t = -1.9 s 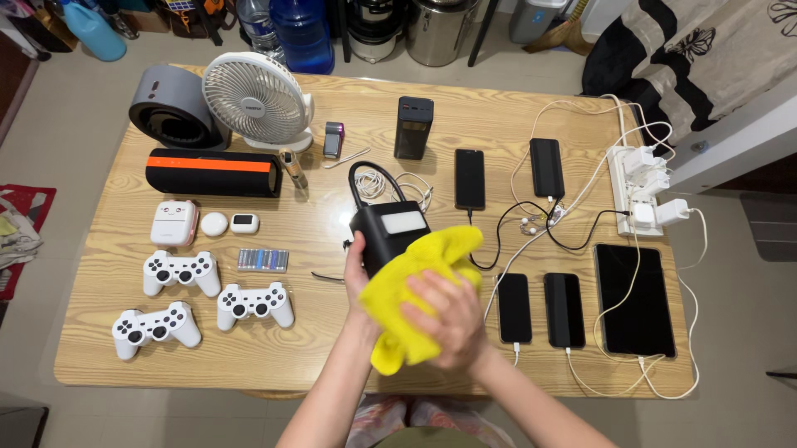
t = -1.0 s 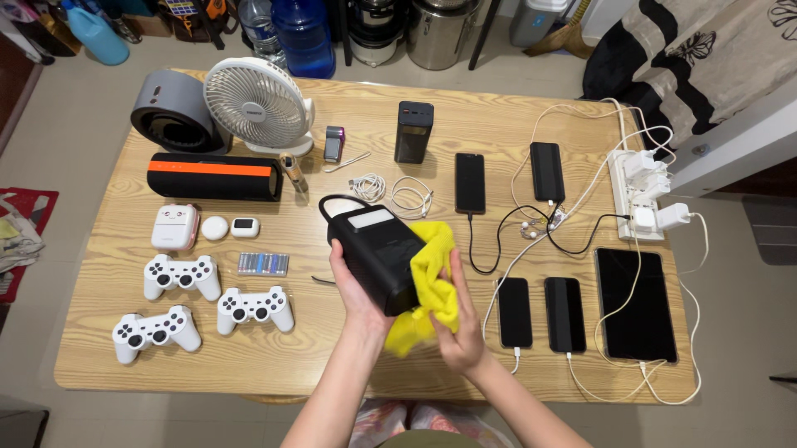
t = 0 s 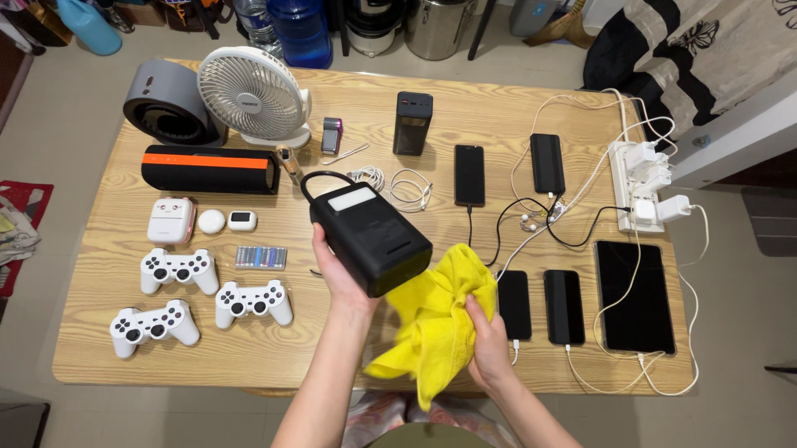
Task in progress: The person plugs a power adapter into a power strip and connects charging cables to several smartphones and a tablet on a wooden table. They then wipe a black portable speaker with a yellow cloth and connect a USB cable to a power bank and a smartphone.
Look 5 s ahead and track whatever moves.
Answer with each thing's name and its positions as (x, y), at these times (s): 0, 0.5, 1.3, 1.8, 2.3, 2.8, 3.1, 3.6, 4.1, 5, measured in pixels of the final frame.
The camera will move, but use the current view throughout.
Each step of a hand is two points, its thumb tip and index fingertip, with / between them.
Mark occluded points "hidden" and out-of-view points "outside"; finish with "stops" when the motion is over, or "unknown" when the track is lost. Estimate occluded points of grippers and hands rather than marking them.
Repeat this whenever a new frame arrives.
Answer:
black portable speaker with loop handle: (370, 236) (367, 242) (395, 258) (401, 262) (404, 262) (408, 264) (410, 265) (424, 282) (423, 305) (422, 318)
yellow cloth: (438, 324) (403, 331) (381, 343) stops
left hand: (315, 227)/(354, 206) (311, 234)/(347, 211) (347, 251)/(388, 232) (355, 252)/(396, 240) (362, 252)/(401, 243) (365, 252)/(407, 244) (367, 254)/(409, 248) (381, 274)/(424, 268) (399, 279)/(428, 289) (409, 292)/(394, 295)
right hand: (472, 301)/(459, 286) (392, 378)/(382, 334) (431, 287)/(434, 274) (440, 287)/(444, 275) (447, 283)/(450, 276) (447, 290)/(447, 277) (451, 289)/(453, 281) (458, 301)/(461, 292) (441, 327)/(453, 294) (426, 317)/(423, 308)

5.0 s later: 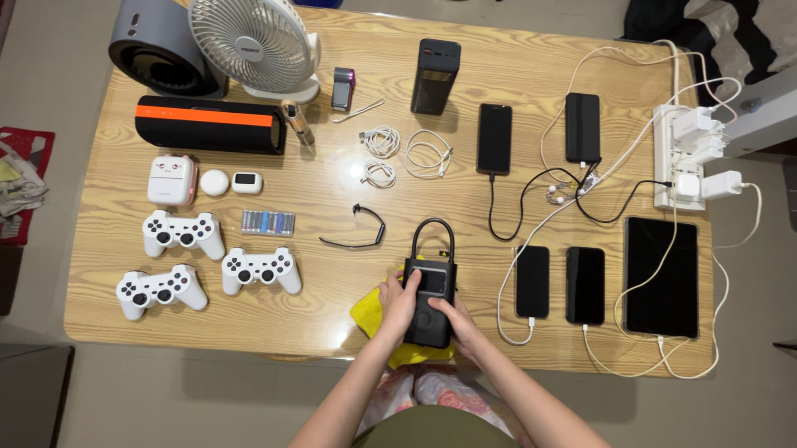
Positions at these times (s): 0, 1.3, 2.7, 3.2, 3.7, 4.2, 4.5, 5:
white USB cable: (380, 141) (380, 141) (371, 128) (423, 216) (421, 266) (425, 276) (427, 283) (434, 262)
left hand: (416, 274)/(400, 273) (376, 232)/(358, 214) (361, 128)/(356, 127) (405, 211)/(404, 209) (403, 280)/(406, 250) (416, 284)/(413, 260) (407, 277)/(403, 272) (358, 258)/(353, 255)
right hand: (433, 301)/(431, 289) (443, 302)/(453, 293) (487, 273)/(479, 268) (440, 216)/(438, 194) (442, 257)/(433, 243) (433, 277)/(436, 246) (437, 272)/(445, 264) (455, 263)/(449, 255)

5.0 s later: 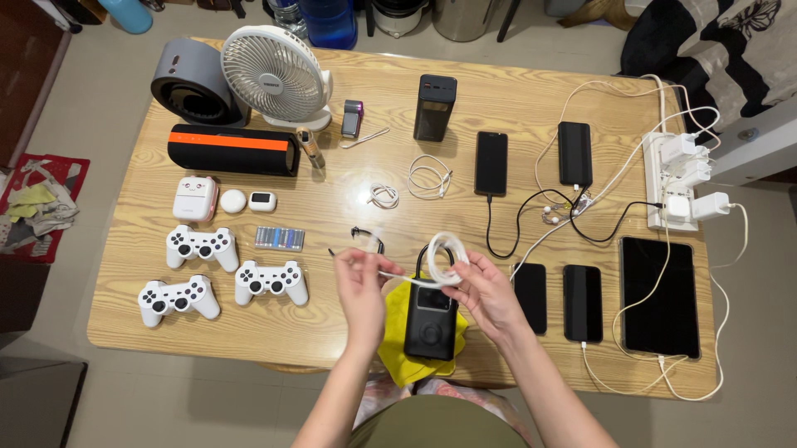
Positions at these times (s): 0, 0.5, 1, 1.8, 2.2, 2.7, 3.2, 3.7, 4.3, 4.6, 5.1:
white USB cable: (442, 261) (446, 277) (430, 278) (405, 263) (393, 265) (399, 277) (404, 330) (482, 359) (486, 274) (486, 264) (474, 216)
left hand: (372, 258)/(368, 254) (424, 275)/(420, 263) (396, 257)/(403, 262) (269, 234)/(271, 236) (160, 229)/(171, 232) (79, 236)/(88, 235) (12, 293)/(49, 277) (243, 253)/(263, 234) (368, 238)/(374, 223) (363, 222)/(360, 208) (374, 188)/(370, 188)
right hand: (462, 264)/(456, 257) (469, 264)/(462, 265) (468, 269)/(462, 262) (516, 286)/(520, 282) (609, 257)/(608, 245) (689, 263)/(679, 256) (754, 301)/(747, 319) (708, 319)/(690, 304) (576, 264)/(556, 228) (564, 240)/(545, 217) (504, 210)/(496, 190)

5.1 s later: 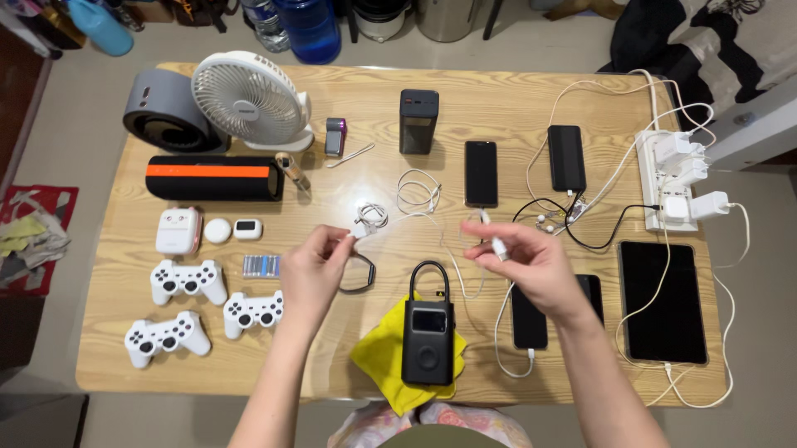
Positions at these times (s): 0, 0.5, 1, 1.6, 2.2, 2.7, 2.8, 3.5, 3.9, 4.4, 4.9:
white USB cable: (456, 268) (443, 231) (444, 238) (430, 246) (428, 267) (434, 206) (425, 194) (393, 180) (393, 174) stops
left hand: (351, 237)/(347, 237) (398, 219)/(393, 217) (429, 184)/(433, 185) (434, 187)/(443, 185) (389, 201)/(397, 206) (279, 187)/(297, 184) (272, 192)/(293, 189) (309, 228)/(327, 230) (318, 221)/(334, 222) (321, 220)/(338, 221) (324, 218)/(340, 218)
right hand: (488, 255)/(478, 234) (466, 219)/(437, 201) (438, 178)/(434, 170) (441, 210)/(432, 202) (474, 231)/(466, 216) (546, 155)/(546, 145) (534, 133)/(537, 123) (421, 93)/(423, 90) (420, 96)/(420, 92) stops

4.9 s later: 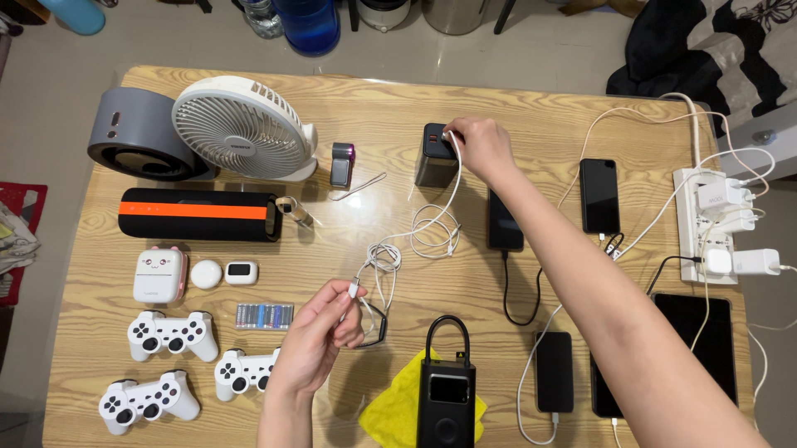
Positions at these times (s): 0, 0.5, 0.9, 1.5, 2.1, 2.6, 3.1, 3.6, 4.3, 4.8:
white USB cable: (421, 229) (418, 219) (420, 223) (462, 250) (452, 160) (408, 204) (360, 212) (372, 215) (415, 252) (435, 288)
left hand: (345, 296)/(364, 295) (336, 296)/(354, 296) (337, 296)/(354, 296) (403, 214)/(411, 207) (427, 190)/(429, 190) (294, 195)/(309, 179) (161, 282)/(205, 254) (240, 271)/(264, 254) (289, 329)/(323, 320) (388, 359)/(387, 350)
right hand: (448, 135)/(449, 132) (487, 110)/(490, 112) (487, 101)/(483, 104) (445, 199)/(432, 194) (471, 189)/(463, 175) (480, 155)/(475, 150) (451, 132)/(451, 125) (445, 137)/(447, 129) (433, 216)/(426, 209) (445, 287)/(442, 264)

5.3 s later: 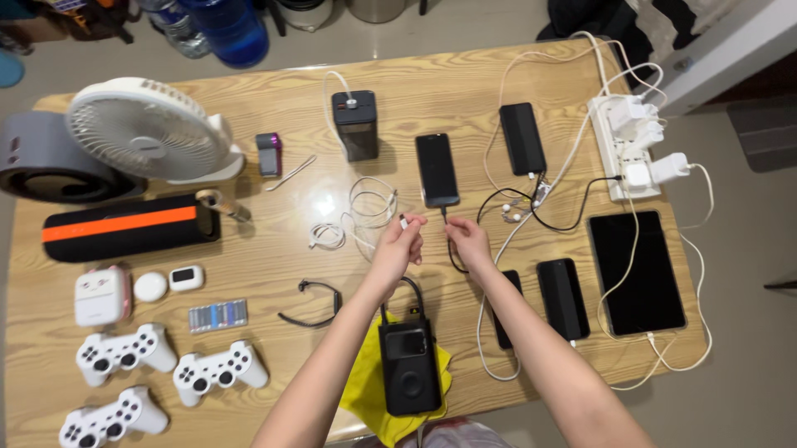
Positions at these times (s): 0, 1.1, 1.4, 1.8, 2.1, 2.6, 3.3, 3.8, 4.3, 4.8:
white USB cable: (354, 212) (335, 213) (333, 215) (332, 214) (330, 216) (347, 220) (354, 193) stops
black smartphone: (437, 169) (443, 166) (443, 166) (442, 169) (439, 173) (471, 142) (463, 161) (468, 165) (469, 169) (468, 172)
black charging cable: (504, 190) (516, 172) (514, 180) (526, 197) stops
left hand: (417, 222)/(423, 223) (428, 196)/(434, 202) (425, 194)/(431, 200) (421, 192)/(430, 198) (426, 201)/(428, 206) (423, 234)/(429, 232) (442, 236)/(450, 237) stops
right hand: (448, 227)/(447, 221) (450, 204)/(445, 213) (441, 221)/(437, 230) (470, 187)/(452, 193) (464, 173)/(442, 176) (497, 146)/(452, 133) (496, 157)/(445, 144) (499, 163)/(450, 148) (498, 166)/(450, 153) (498, 170)/(448, 157)

